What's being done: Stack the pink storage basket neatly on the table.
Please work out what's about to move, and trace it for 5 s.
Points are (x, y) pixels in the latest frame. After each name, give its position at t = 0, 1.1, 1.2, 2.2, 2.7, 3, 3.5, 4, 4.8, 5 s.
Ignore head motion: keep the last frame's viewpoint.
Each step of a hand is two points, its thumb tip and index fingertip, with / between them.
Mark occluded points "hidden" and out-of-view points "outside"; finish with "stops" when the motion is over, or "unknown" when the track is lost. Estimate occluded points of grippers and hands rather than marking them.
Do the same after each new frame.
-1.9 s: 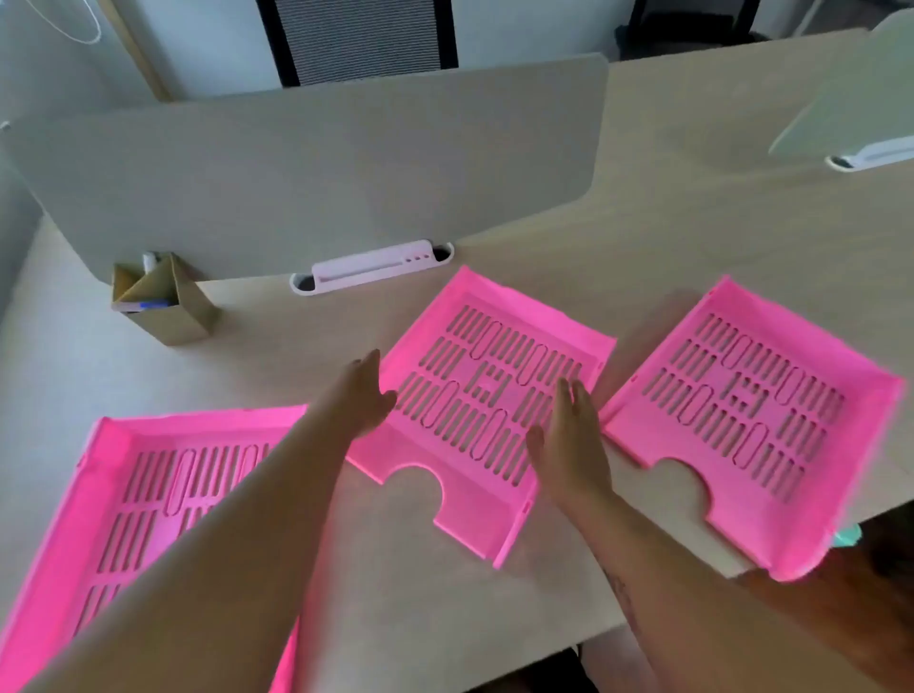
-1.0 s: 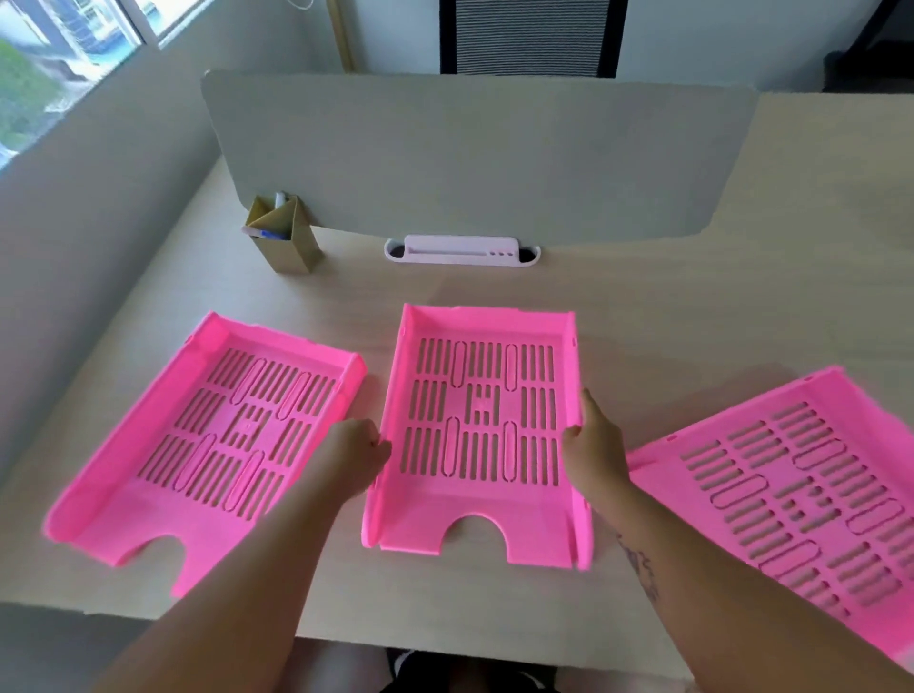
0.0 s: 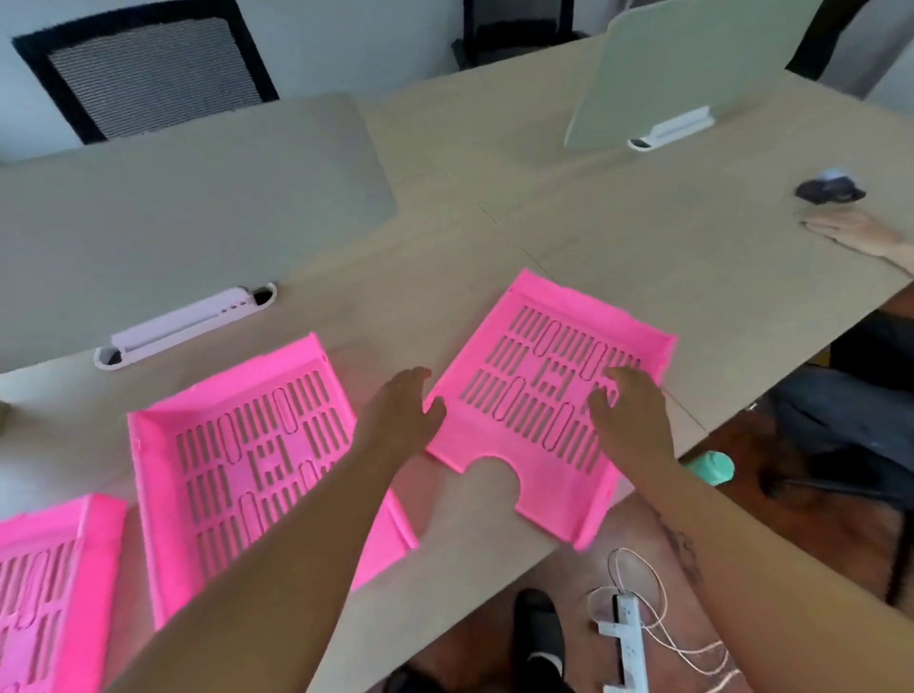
pink plastic storage basket: (546, 393) (327, 414) (289, 443) (249, 466) stops
pink plastic storage basket: (29, 607) (29, 607) (29, 607) (29, 607) (29, 607) (29, 607) (29, 607) (29, 607) outside (45, 482)
left hand: (436, 394)/(424, 367) (188, 493)/(187, 516) (142, 539)/(140, 561) (126, 582)/(129, 584) (125, 610)/(164, 609) (133, 603)/(166, 598) outside outside outside outside
right hand: (600, 391)/(598, 380) (424, 348)/(399, 331) (382, 364)/(357, 351) (320, 400)/(322, 384) (351, 426)/(347, 434) (343, 427)/(343, 432) (55, 613)/(48, 601) outside/(69, 649) outside (144, 458)/(135, 410)

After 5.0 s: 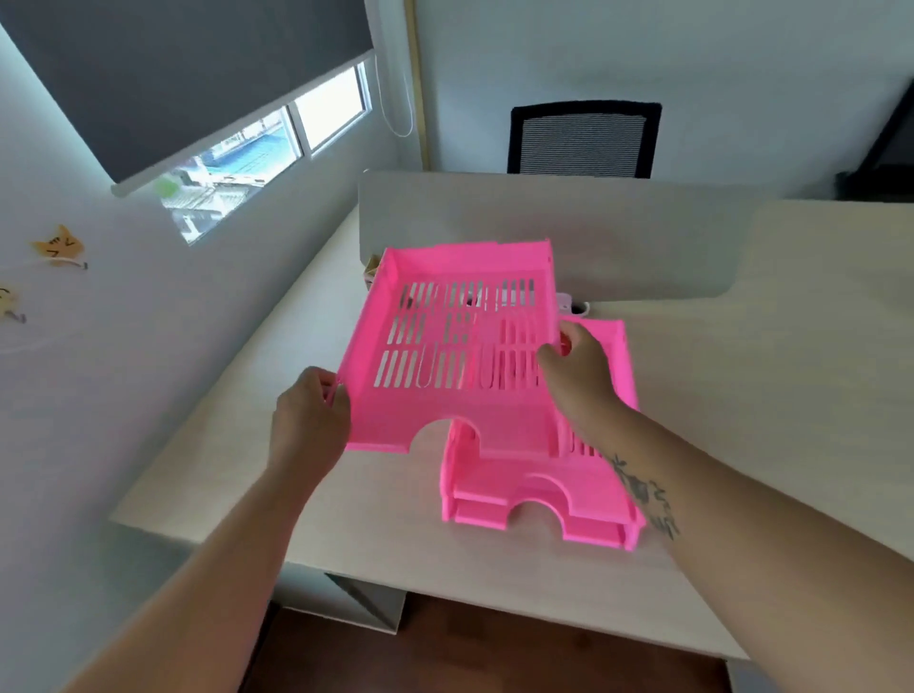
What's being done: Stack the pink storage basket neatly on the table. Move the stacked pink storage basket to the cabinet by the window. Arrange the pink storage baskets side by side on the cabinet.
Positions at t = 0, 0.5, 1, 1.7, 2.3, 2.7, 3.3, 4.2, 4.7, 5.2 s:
pink plastic storage basket: (540, 457) (540, 457) (540, 457) (537, 446) (530, 425) (445, 382) outside hidden hidden hidden
pink plastic storage basket: (540, 426) (540, 426) (540, 426) (540, 415) (534, 387) (433, 342) outside hidden hidden hidden
pink plastic storage basket: (454, 343) (551, 376) (548, 377) (546, 378) (538, 341) (424, 296) outside hidden hidden hidden
left hand: (335, 383)/(338, 384) (446, 407)/(451, 411) (448, 414)/(455, 411) (468, 447)/(466, 441) (440, 383)/(456, 394) (333, 379)/(354, 390) unknown
right hand: (549, 351)/(548, 325) (649, 400)/(634, 364) (638, 400)/(632, 366) (632, 465)/(627, 448) (620, 402)/(604, 410) (539, 328)/(519, 331) outside unknown

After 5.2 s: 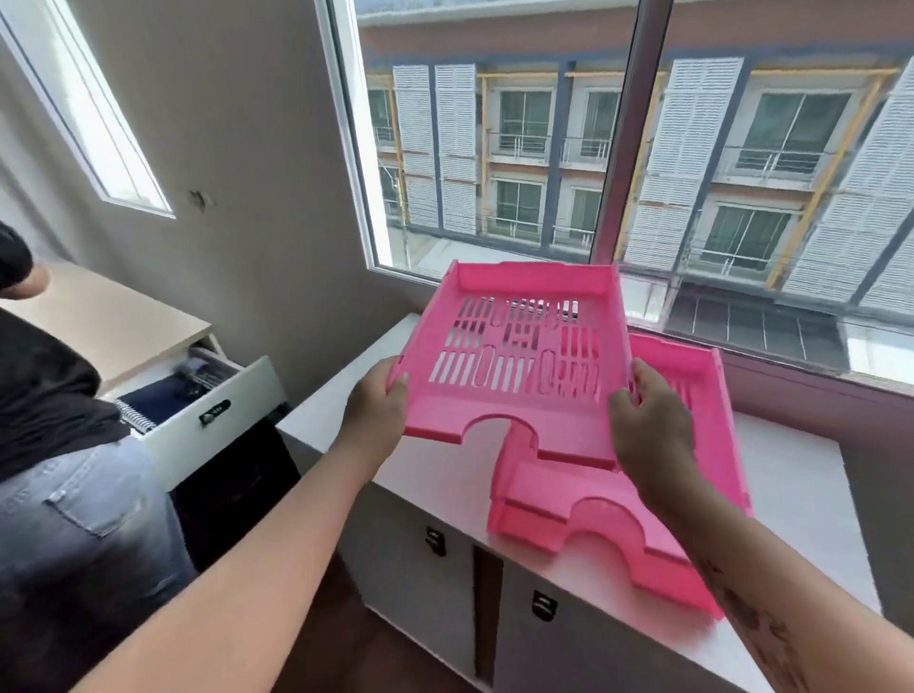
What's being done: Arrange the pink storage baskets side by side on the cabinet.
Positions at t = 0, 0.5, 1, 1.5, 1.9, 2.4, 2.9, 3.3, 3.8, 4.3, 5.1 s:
pink plastic storage basket: (617, 493) (617, 493) (617, 493) (617, 493) (634, 484) (747, 527) (760, 525) (760, 525) (760, 525) (748, 517) (725, 473)
pink plastic storage basket: (626, 457) (626, 457) (626, 457) (626, 457) (644, 444) (769, 483) (613, 401) (541, 411) (541, 419) (543, 423) (542, 407)
pink plastic storage basket: (517, 354) (379, 373) (375, 379) stops
left hand: (400, 373)/(421, 365) (280, 389)/(288, 375) (294, 382)/(289, 363) (513, 391)/(507, 377) (558, 411)/(571, 424) (667, 432)/(682, 451) (525, 367)/(535, 379) (465, 372)/(459, 384) (473, 384)/(472, 382) (570, 480)/(565, 438) (575, 456)/(566, 417)
right hand: (621, 393)/(604, 371) (435, 397)/(424, 387) (425, 389)/(442, 368) (640, 392)/(653, 388) (778, 492)/(789, 433) outside (735, 438)/(747, 393) (633, 437)/(653, 404) (666, 438)/(665, 423) (690, 526)/(729, 498) (679, 462)/(723, 443)

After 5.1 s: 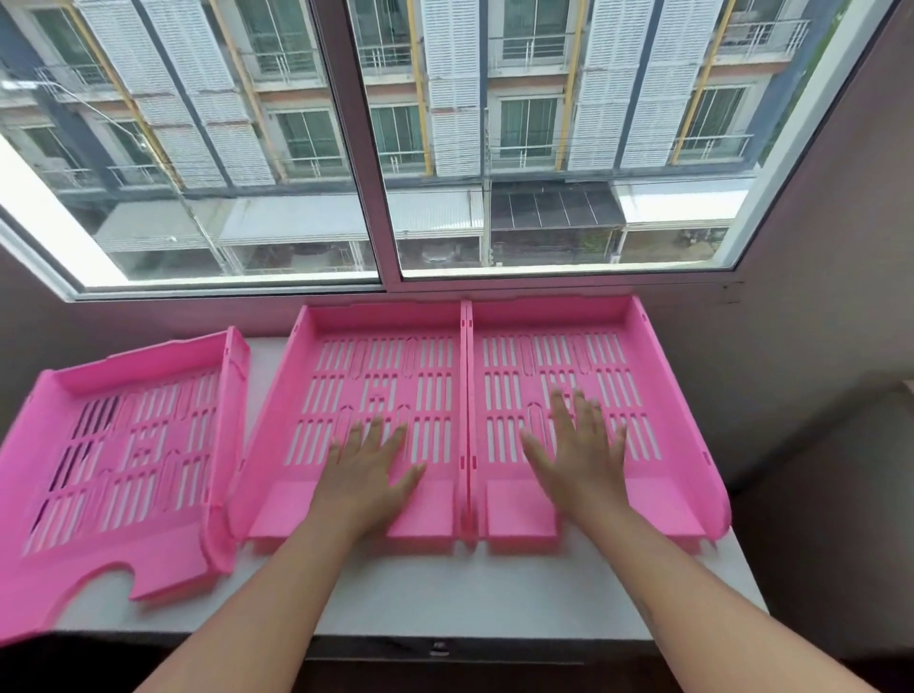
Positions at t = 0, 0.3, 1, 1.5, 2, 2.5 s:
pink plastic storage basket: (131, 469) (131, 469) (126, 471) (158, 428) (154, 419) (153, 422)
left hand: (423, 461)/(402, 413) (422, 465)/(402, 415) (213, 497)/(196, 449) (241, 505)/(242, 434) (246, 481)/(235, 420) (252, 489)/(229, 441)
right hand: (525, 426)/(559, 382) (435, 474)/(469, 413) (346, 477)/(363, 425) (316, 484)/(347, 434) (314, 475)/(351, 429) (455, 466)/(476, 421)

